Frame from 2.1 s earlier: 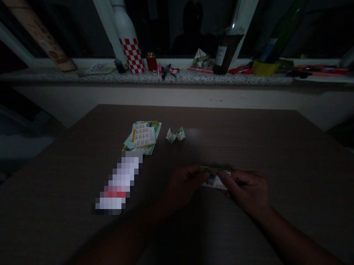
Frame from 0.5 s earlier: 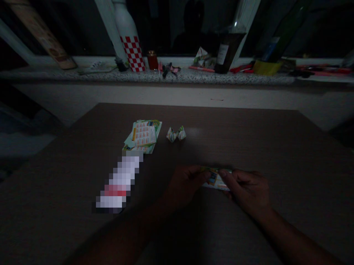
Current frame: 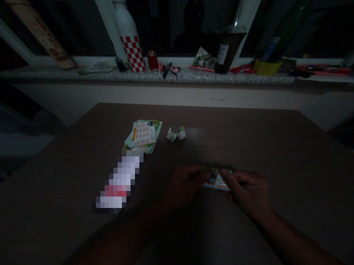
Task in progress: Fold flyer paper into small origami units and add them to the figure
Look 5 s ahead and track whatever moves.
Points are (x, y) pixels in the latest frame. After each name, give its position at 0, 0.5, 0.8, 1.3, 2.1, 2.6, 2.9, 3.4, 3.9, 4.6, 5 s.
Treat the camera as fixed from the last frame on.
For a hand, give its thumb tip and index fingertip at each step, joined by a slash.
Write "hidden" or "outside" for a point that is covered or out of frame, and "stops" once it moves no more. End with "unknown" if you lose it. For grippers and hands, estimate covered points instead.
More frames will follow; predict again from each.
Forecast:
folded printed flyer paper: (215, 178) (213, 174) (212, 170) (212, 171) (208, 166) (206, 165) (205, 164) (214, 170) (213, 170) (208, 167) (208, 166)
left hand: (210, 174)/(214, 177) (207, 169)/(211, 173) (207, 167)/(211, 161) (206, 166)/(210, 167) (201, 162)/(204, 162) (199, 160)/(202, 160) (199, 158)/(202, 158) (207, 171)/(208, 174) (206, 172)/(206, 176) (202, 169)/(202, 172) (202, 168)/(201, 172)
right hand: (221, 172)/(230, 193) (217, 175)/(220, 179) (208, 175)/(207, 172) (205, 175)/(205, 174) (208, 173)/(208, 178) (211, 171)/(209, 178) (213, 170)/(211, 180) (222, 166)/(222, 174) (219, 169)/(221, 184) (213, 177)/(215, 189) (212, 177)/(215, 189)

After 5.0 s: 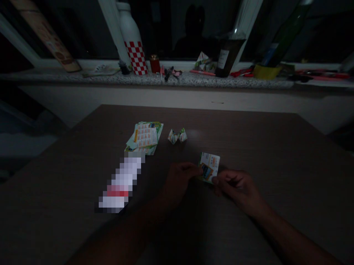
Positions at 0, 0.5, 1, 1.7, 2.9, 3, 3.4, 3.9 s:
folded printed flyer paper: (209, 168) (206, 168) (208, 175) stops
left hand: (203, 170)/(202, 174) (205, 170)/(203, 168) (202, 179)/(210, 178) (197, 188)/(205, 187) (201, 178)/(197, 177) stops
right hand: (212, 179)/(216, 191) (209, 182)/(212, 191) (213, 175)/(212, 172) (212, 181)/(207, 176) (209, 183)/(205, 177) (210, 184)/(205, 177) (210, 184)/(204, 176) (210, 183)/(201, 176)

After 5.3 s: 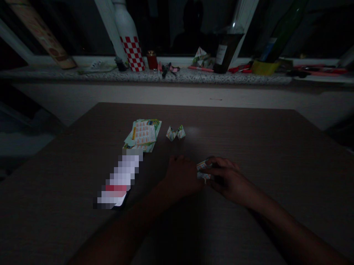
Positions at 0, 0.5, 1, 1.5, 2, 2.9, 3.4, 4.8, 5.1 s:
folded printed flyer paper: (202, 172) (201, 171) (200, 169) (206, 172) (206, 172) (206, 172) (209, 178) (201, 176) (199, 177)
left hand: (205, 179)/(194, 174) (188, 174)/(182, 173) (200, 181)/(200, 173) (203, 174)/(201, 174) (208, 180)/(206, 180) (195, 170)/(194, 172) (201, 173)/(201, 168) (197, 182)/(198, 179) (195, 177)/(194, 178)
right hand: (210, 181)/(199, 172) (211, 181)/(200, 172) (208, 181)/(200, 175) (214, 176)/(209, 174) (214, 182)/(206, 182) (221, 178)/(216, 179) (213, 170)/(212, 169) (205, 184)/(197, 178) (205, 178)/(199, 177)

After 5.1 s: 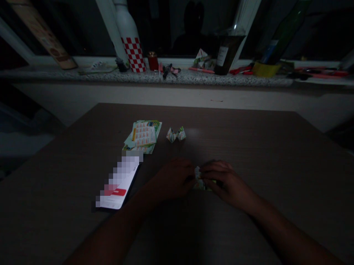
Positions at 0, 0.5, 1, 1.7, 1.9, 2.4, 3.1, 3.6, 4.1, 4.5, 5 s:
folded printed flyer paper: (200, 180) (200, 179) (199, 178) (201, 180) (201, 179) (201, 179) (200, 178) (202, 177) (204, 180) (208, 174) (208, 174)
left hand: (195, 180)/(195, 181) (194, 175)/(192, 176) (195, 173)/(191, 176) (195, 173)/(191, 176) (195, 174)/(190, 177) (193, 178)/(183, 175) (186, 174)/(188, 172) (198, 184)/(196, 176) (197, 181)/(196, 170) (204, 170)/(201, 168) (200, 168)/(198, 169)
right hand: (206, 181)/(200, 180) (204, 178)/(200, 178) (205, 178)/(199, 176) (208, 180)/(199, 176) (214, 179)/(200, 175) (215, 180)/(201, 174) (214, 181)/(200, 172) (206, 181)/(198, 167) (207, 176)/(203, 167) (215, 169)/(216, 160) (210, 174)/(213, 161)

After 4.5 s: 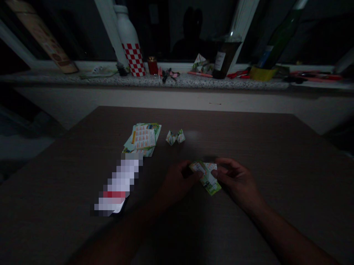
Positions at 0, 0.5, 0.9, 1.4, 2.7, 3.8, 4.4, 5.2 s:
folded printed flyer paper: (207, 177) (207, 176) (211, 175) (215, 175) (213, 179) (209, 175) (201, 172) (204, 176)
left hand: (203, 173)/(200, 170) (200, 170)/(197, 172) (196, 169)/(198, 164) (202, 176)/(201, 177) (206, 180)/(196, 194) (204, 175)/(207, 170) (203, 172)/(202, 170) (205, 176)/(205, 176)
right hand: (214, 172)/(215, 162) (209, 176)/(212, 163) (213, 176)/(216, 162) (215, 175)/(217, 161) (215, 176)/(217, 160) (214, 175)/(216, 161) (216, 173)/(213, 171) (215, 175)/(211, 177)

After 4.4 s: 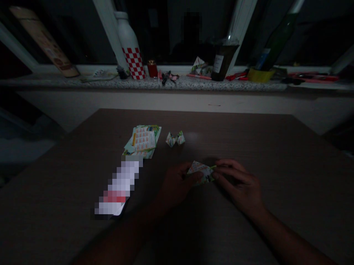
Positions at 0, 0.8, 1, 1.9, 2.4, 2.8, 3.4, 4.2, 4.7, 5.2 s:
folded printed flyer paper: (201, 174) (204, 177) (205, 178) (206, 183) (206, 183) (211, 178) (204, 181) (202, 179) (200, 176) (200, 176)
left hand: (203, 174)/(202, 171) (205, 177)/(205, 177) (206, 178)/(206, 177) (208, 182)/(208, 176) (206, 182)/(204, 162) (207, 178)/(207, 164) (195, 186)/(198, 177) (196, 188)/(194, 186) (197, 183)/(196, 184) (196, 178)/(196, 179)
right hand: (216, 174)/(213, 172) (215, 176)/(211, 178) (215, 176)/(213, 182) (216, 178)/(229, 196) (215, 179)/(210, 169) (215, 180)/(210, 177) (210, 176)/(203, 165) (210, 190)/(200, 186) (210, 185)/(200, 181) (206, 179)/(199, 177)

